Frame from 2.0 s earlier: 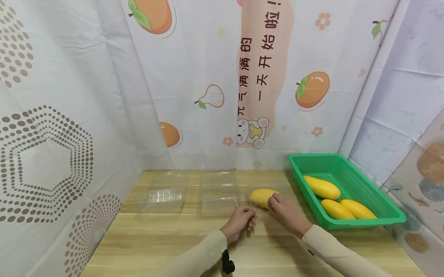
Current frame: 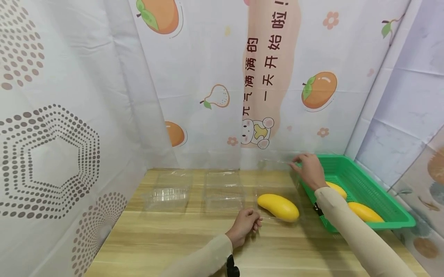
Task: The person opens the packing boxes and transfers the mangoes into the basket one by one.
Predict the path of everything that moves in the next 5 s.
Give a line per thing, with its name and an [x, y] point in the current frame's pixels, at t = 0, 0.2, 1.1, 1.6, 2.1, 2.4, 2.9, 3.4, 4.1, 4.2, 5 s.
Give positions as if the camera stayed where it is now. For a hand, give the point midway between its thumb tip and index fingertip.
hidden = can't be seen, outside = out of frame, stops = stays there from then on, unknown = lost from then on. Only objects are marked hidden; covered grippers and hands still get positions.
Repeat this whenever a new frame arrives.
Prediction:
right hand: [292, 165] [295, 164] [294, 179] [295, 185] [294, 188] [294, 189] [293, 190] [291, 190] [275, 203] [275, 206] [277, 209]

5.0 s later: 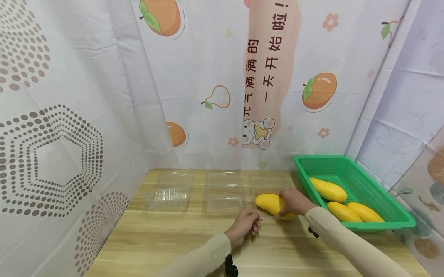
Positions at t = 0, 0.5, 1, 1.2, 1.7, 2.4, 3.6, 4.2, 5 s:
yellow mango: [276, 205] [275, 204] [275, 204] [275, 202] [275, 199] [278, 194] [288, 181] [294, 179] [304, 178]
right hand: [278, 209] [279, 212] [279, 211] [278, 209] [279, 205] [282, 199] [291, 188] [298, 185] [309, 187]

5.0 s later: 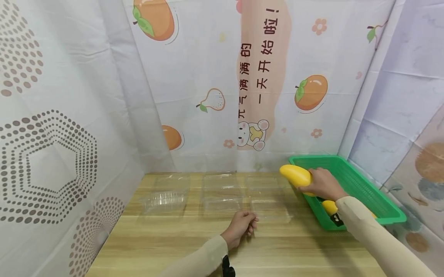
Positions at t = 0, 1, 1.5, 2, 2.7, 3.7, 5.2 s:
yellow mango: [299, 178] [309, 176] [316, 175] [325, 175] [335, 179] [340, 183] hidden
right hand: [304, 186] [314, 185] [321, 185] [330, 187] [339, 191] [346, 193] unknown

